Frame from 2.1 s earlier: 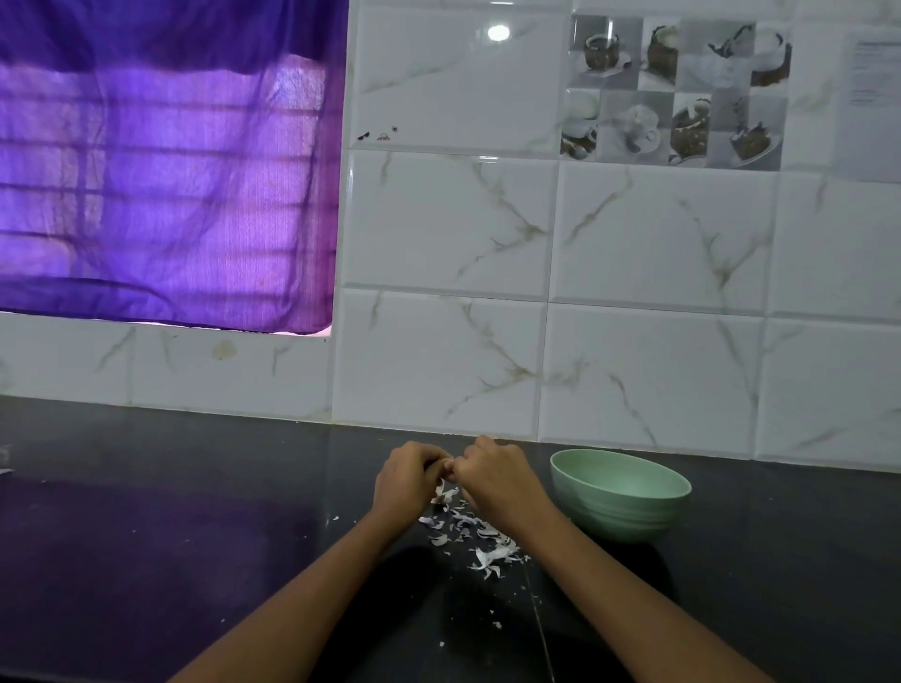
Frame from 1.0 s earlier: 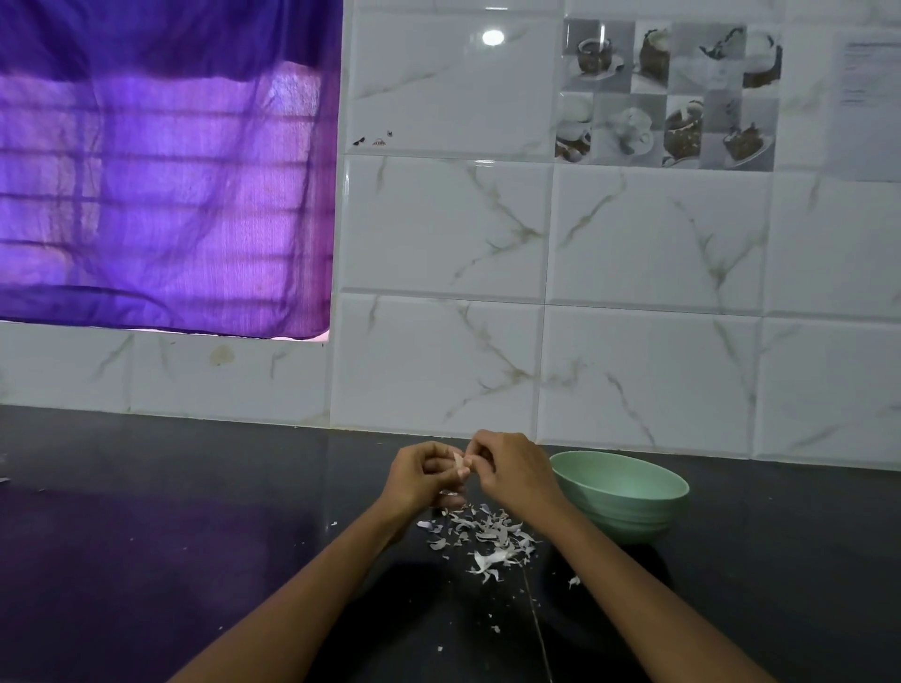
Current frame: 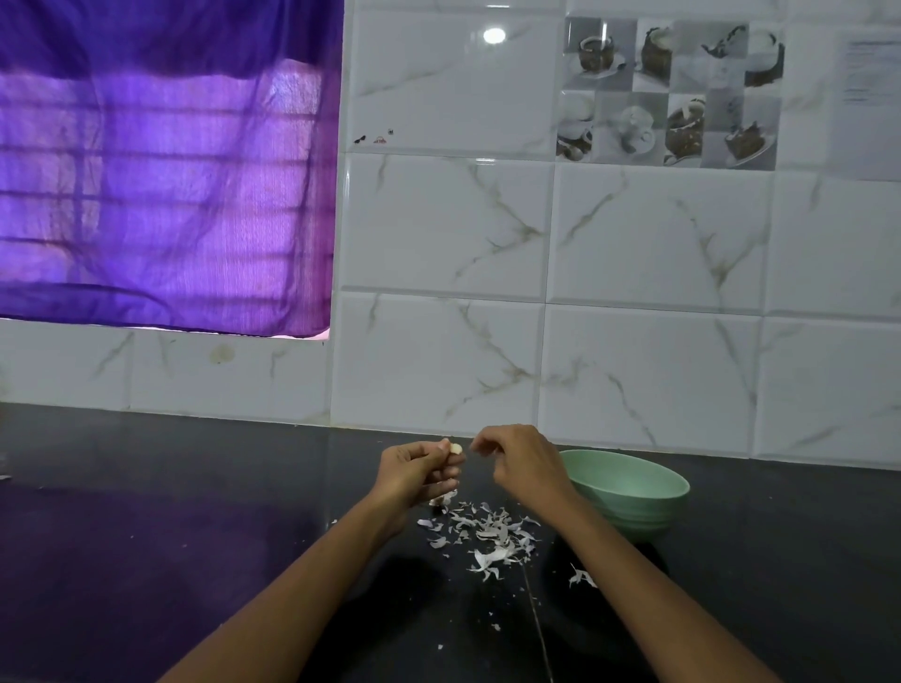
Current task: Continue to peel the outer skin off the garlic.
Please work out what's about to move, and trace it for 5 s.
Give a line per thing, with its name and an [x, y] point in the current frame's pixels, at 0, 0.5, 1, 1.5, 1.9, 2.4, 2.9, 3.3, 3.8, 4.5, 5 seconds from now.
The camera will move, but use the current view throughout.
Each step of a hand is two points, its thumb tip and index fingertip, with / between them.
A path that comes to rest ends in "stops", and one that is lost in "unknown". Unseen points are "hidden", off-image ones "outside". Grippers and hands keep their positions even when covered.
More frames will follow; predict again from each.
left hand: [452, 442]/[460, 453] [452, 448]/[458, 451] [465, 453]/[462, 449] [469, 458]/[461, 453] [461, 455]/[461, 454] [455, 460]/[466, 479] [450, 446]/[459, 460] [463, 459]/[467, 457] [454, 455]/[463, 440] [448, 447]/[461, 445] [440, 447]/[453, 446]
right hand: [493, 449]/[471, 445] [456, 449]/[464, 456] [463, 446]/[472, 450] [461, 454]/[462, 446] [463, 459]/[462, 461] [463, 461]/[464, 456] [466, 461]/[460, 446] [458, 467]/[448, 457] [454, 460]/[461, 457] [456, 453]/[456, 451] [446, 460]/[447, 451]

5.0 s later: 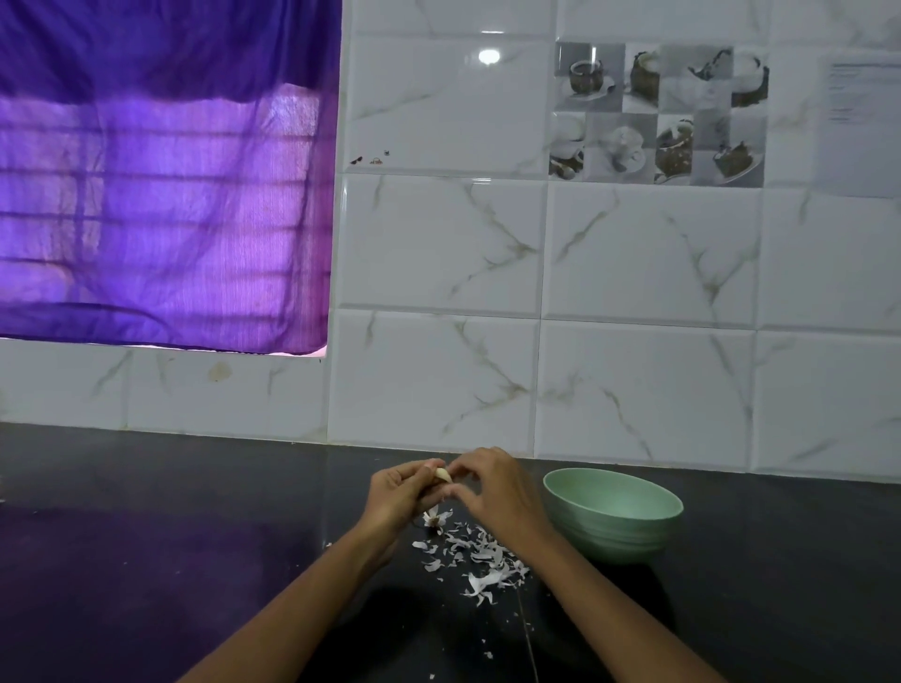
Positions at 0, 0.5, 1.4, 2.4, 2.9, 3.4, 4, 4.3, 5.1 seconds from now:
small pale garlic clove: [443, 475] [457, 481] [462, 485] [462, 486] [454, 484] [465, 476] [474, 468] stops
left hand: [436, 467]/[448, 466] [451, 485]/[463, 482] [461, 497]/[467, 492] [464, 498]/[465, 507] [458, 488]/[469, 488] [457, 486]/[461, 478] [468, 471]/[476, 466] [465, 473]/[475, 464] [465, 466]/[470, 464]
right hand: [441, 481]/[443, 471] [466, 470]/[465, 477] [464, 492]/[464, 501] [457, 481]/[466, 494] [456, 478]/[457, 478] [465, 486]/[462, 469] [466, 469]/[479, 469] [470, 479]/[479, 475] [471, 469]/[481, 478]

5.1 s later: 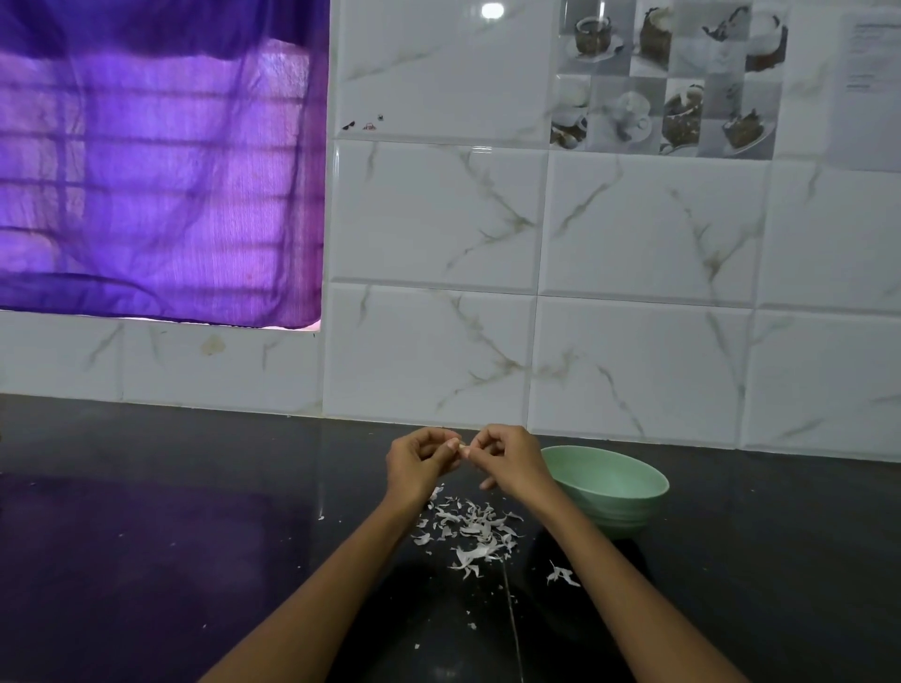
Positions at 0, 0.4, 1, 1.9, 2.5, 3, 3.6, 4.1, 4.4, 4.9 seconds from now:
small pale garlic clove: [462, 448] [457, 453] [444, 451] [459, 450] [448, 449] [453, 452] [457, 453] [459, 445] stops
left hand: [455, 444]/[460, 443] [451, 447]/[454, 444] [438, 445]/[438, 443] [461, 449]/[462, 441] [440, 440]/[448, 433] [442, 448]/[454, 437] [440, 440]/[432, 446] [455, 452]/[456, 445] [448, 445]/[455, 447] [449, 433]/[458, 458]
right hand: [461, 447]/[471, 457] [461, 453]/[465, 460] [466, 440]/[465, 442] [456, 459]/[464, 462] [480, 456]/[462, 454] [446, 463]/[451, 445] [457, 454]/[452, 445] [462, 446]/[465, 438] [486, 439]/[471, 415] [460, 444]/[455, 440]

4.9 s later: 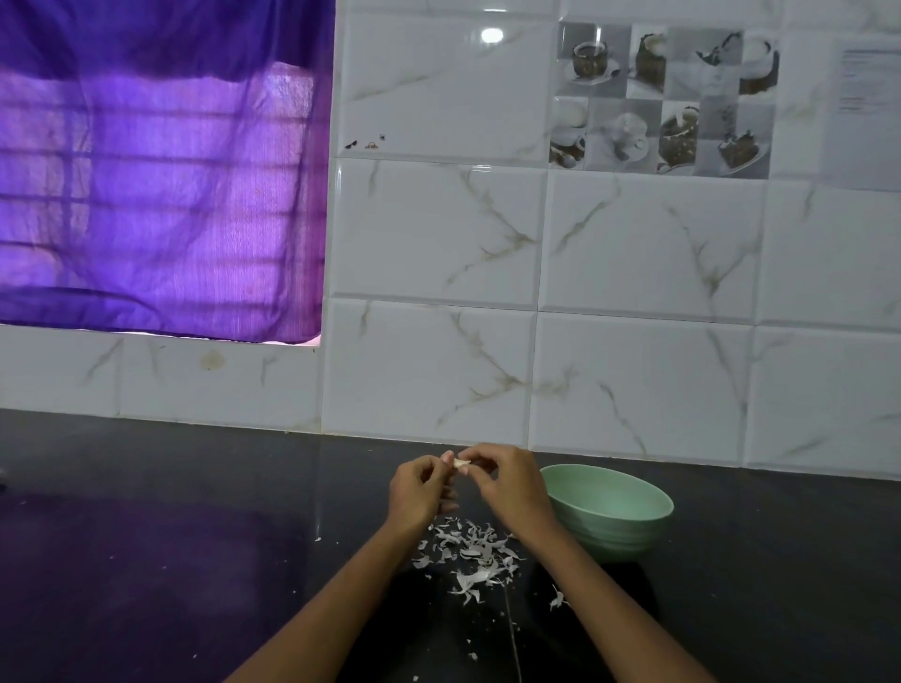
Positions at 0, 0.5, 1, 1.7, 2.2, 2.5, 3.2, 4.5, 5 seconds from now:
left hand: [448, 451]/[458, 477] [444, 467]/[439, 460] [457, 458]/[464, 453] [470, 464]/[465, 460] [466, 471]/[459, 459] [466, 470]/[460, 458] [456, 465]/[462, 461] [453, 471]/[460, 463] [459, 471]/[469, 465]
right hand: [460, 463]/[455, 458] [457, 460]/[457, 459] [474, 448]/[462, 454] [473, 462]/[460, 449] [468, 462]/[466, 455] [466, 466]/[464, 451] [458, 464]/[463, 466] [494, 455]/[480, 419] [458, 471]/[456, 431]

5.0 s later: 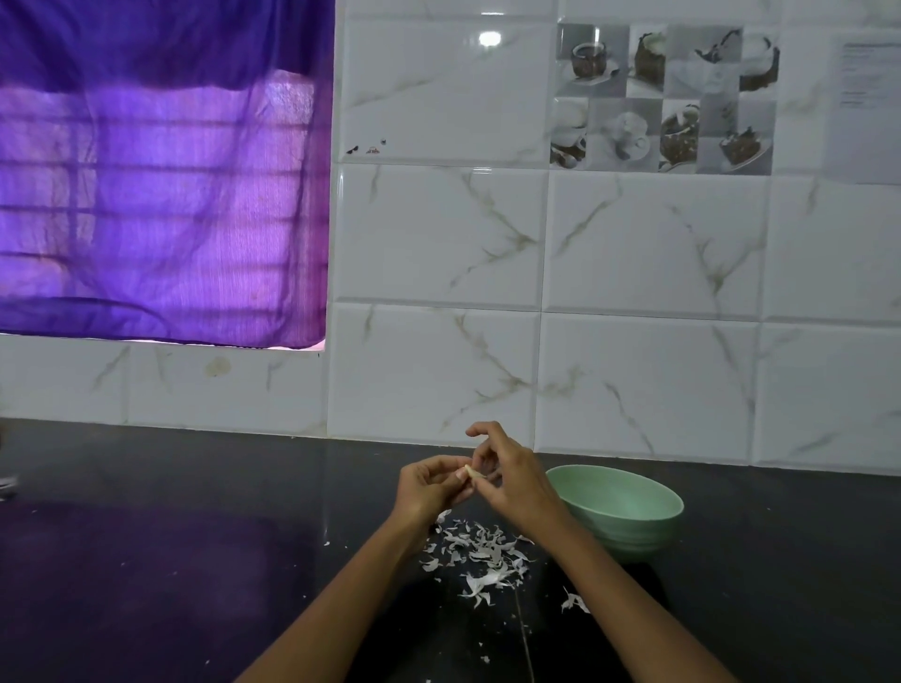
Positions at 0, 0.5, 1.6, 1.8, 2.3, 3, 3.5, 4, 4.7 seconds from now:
right hand: [466, 474]/[463, 434] [468, 475]/[468, 435] [467, 474]/[470, 435] [468, 474]/[471, 435] [483, 478]/[478, 450] [469, 479]/[475, 476] [471, 480]/[480, 481] [468, 466]/[469, 461] [467, 465]/[475, 473]

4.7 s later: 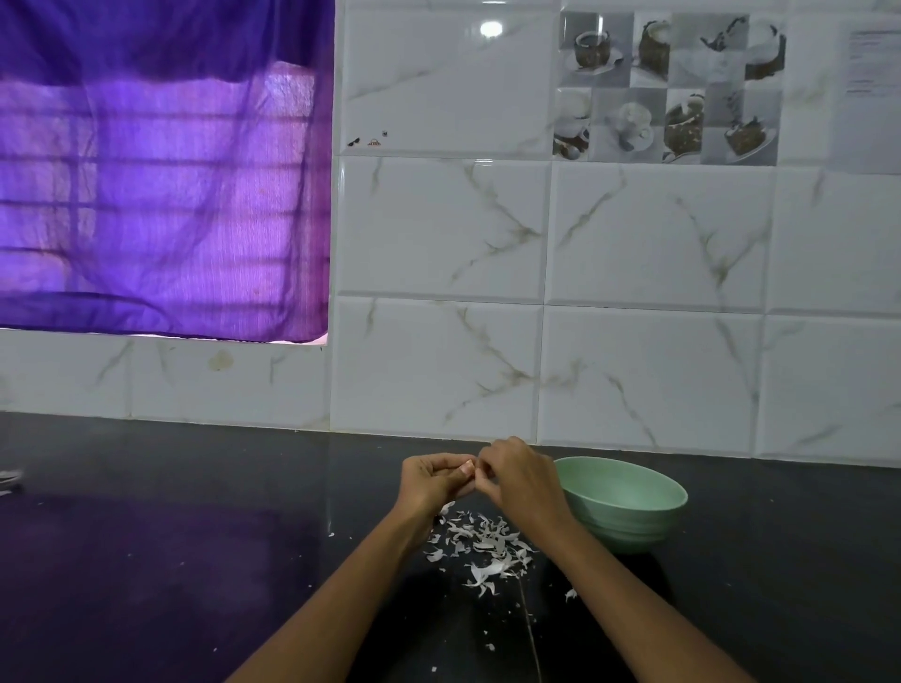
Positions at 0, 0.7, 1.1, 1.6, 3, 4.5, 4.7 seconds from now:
left hand: [471, 472]/[478, 465] [467, 459]/[479, 455] [465, 459]/[481, 456] [473, 460]/[483, 466] [475, 452]/[483, 470] [484, 479]/[475, 460] [483, 478]/[474, 456]
right hand: [471, 456]/[479, 464] [472, 467]/[465, 450] [471, 466]/[477, 463] [480, 469]/[479, 468] [485, 470]/[477, 450] [479, 459]/[475, 466] [482, 459]/[481, 465]

